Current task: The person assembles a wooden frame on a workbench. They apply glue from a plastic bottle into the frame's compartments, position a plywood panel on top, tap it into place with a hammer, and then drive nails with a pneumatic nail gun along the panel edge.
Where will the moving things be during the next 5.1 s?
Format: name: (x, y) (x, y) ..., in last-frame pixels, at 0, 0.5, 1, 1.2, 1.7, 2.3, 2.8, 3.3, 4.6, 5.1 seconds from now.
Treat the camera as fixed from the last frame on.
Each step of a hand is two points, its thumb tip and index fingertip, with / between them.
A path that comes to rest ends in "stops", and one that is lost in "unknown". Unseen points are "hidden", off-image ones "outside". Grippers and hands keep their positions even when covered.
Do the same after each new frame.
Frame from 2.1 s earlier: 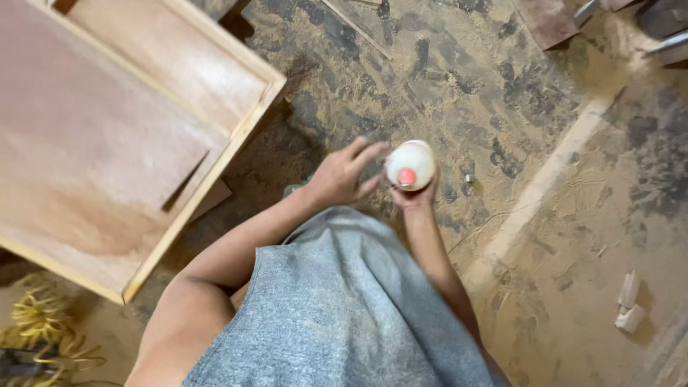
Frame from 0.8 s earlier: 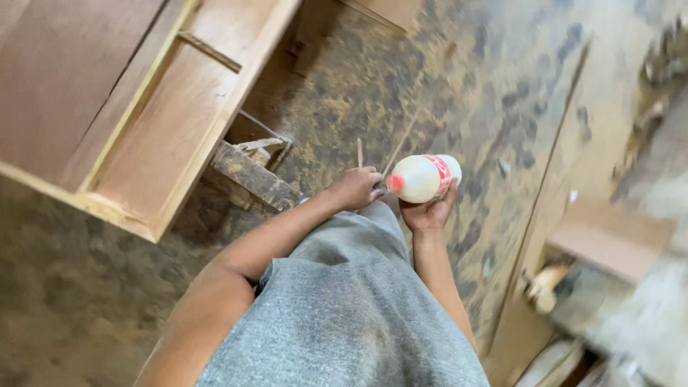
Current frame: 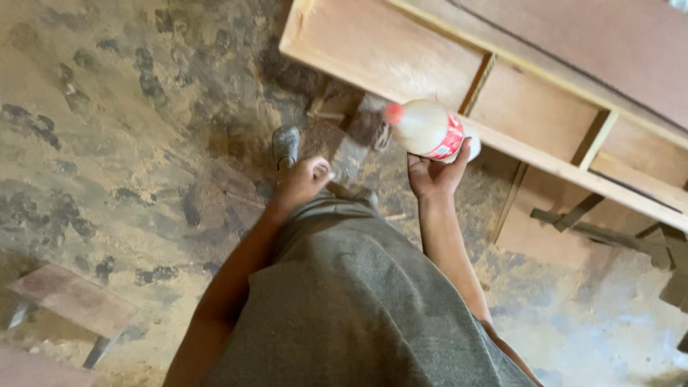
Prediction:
Coca-Cola plastic bottle of white glue: (432, 131) (383, 83) (416, 23) (416, 16) (408, 27) (420, 30) (430, 23) (418, 40) (470, 144) hidden
left hand: (334, 173)/(329, 164) (356, 74)/(367, 55) (273, 102)/(271, 102) (223, 101)/(216, 104) (228, 116)/(223, 121) (228, 108)/(225, 111) (226, 115)/(222, 119) (227, 116)/(223, 119) (261, 128)/(251, 125) (326, 196)/(314, 192)
right hand: (474, 141)/(446, 120) (425, 102)/(410, 87) (445, 15)/(444, 30) (436, 0)/(445, 15) (427, 15)/(445, 34) (434, 7)/(457, 34) outside/(462, 15) (431, 19)/(451, 45) (496, 141)/(518, 157) unknown

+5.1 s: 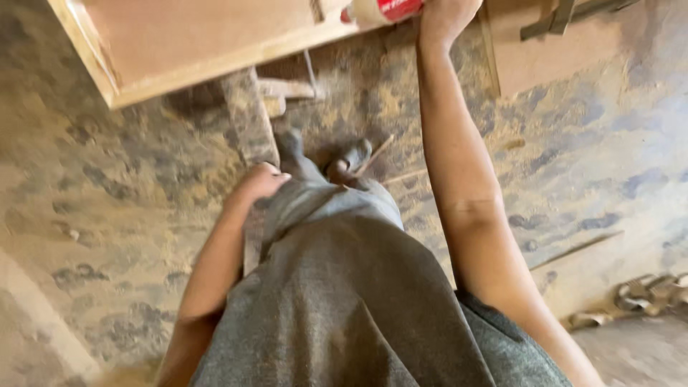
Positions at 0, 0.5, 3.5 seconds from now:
left hand: (289, 179)/(279, 183) (361, 125)/(355, 121) outside

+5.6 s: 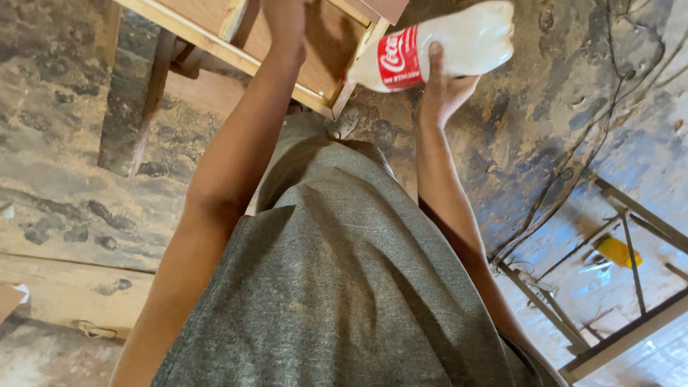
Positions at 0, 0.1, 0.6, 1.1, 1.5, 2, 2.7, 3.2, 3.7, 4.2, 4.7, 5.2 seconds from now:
Coca-Cola plastic bottle of white glue: (428, 51) (412, 66) outside outside outside outside outside (445, 11) outside outside (369, 87) (393, 108)
right hand: (435, 47)/(476, 52) (421, 60)/(458, 58) outside outside outside outside outside (464, 1)/(499, 4) outside outside/(434, 0) (385, 106)/(396, 93) (403, 126)/(418, 117)

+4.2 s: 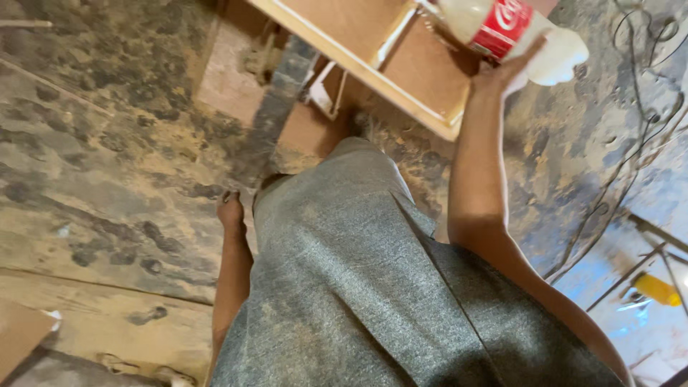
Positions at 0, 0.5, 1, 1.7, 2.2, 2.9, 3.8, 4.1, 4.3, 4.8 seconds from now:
Coca-Cola plastic bottle of white glue: (512, 32) (476, 115) (500, 133) (469, 102) (397, 43) outside outside outside outside outside
left hand: (237, 189)/(230, 188) (126, 166)/(126, 164) (147, 118)/(151, 113) (16, 76)/(16, 77) outside outside outside outside outside outside
right hand: (545, 36)/(531, 44) (501, 131)/(498, 121) (520, 149)/(521, 142) (481, 106)/(480, 125) (402, 44)/(417, 79) outside outside outside outside outside

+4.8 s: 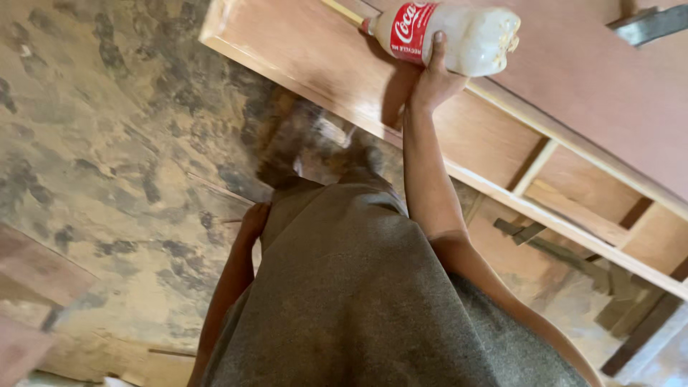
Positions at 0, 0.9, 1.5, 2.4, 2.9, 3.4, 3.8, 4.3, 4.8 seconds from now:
Coca-Cola plastic bottle of white glue: (439, 35) (406, 44) (505, 109) (487, 108) (571, 195) (592, 183) (598, 222) (683, 290) outside
left hand: (271, 198)/(271, 201) (211, 181)/(215, 173) (248, 174)/(248, 173) (263, 187)/(260, 189) (271, 198)/(264, 201) (304, 222)/(308, 216) (347, 204)/(341, 203) (388, 201)/(376, 198) (412, 202)/(398, 201)
right hand: (440, 35)/(462, 34) (428, 47)/(430, 49) (531, 106)/(547, 117) (516, 96)/(541, 111) (604, 203)/(597, 202) (635, 184)/(641, 191) (609, 225)/(621, 238) outside outside

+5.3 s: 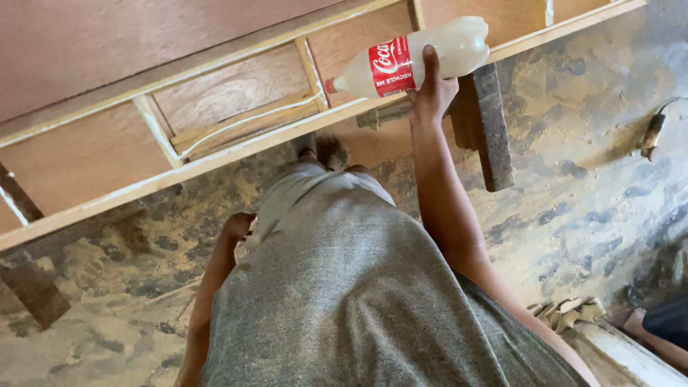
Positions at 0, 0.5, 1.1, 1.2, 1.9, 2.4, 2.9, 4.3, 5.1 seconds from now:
Coca-Cola plastic bottle of white glue: (411, 61) (378, 12) outside outside outside (481, 8) (466, 15) hidden outside
left hand: (258, 212)/(255, 218) (271, 193)/(268, 201) (298, 194)/(295, 198) (303, 197)/(301, 201) (317, 203)/(312, 206) (318, 206)/(314, 209) (397, 110)/(375, 85) outside (262, 110)/(249, 110)
right hand: (428, 50)/(435, 46) (383, 8)/outside outside outside outside outside (514, 17)/(469, 18) (472, 54)/(456, 61) outside

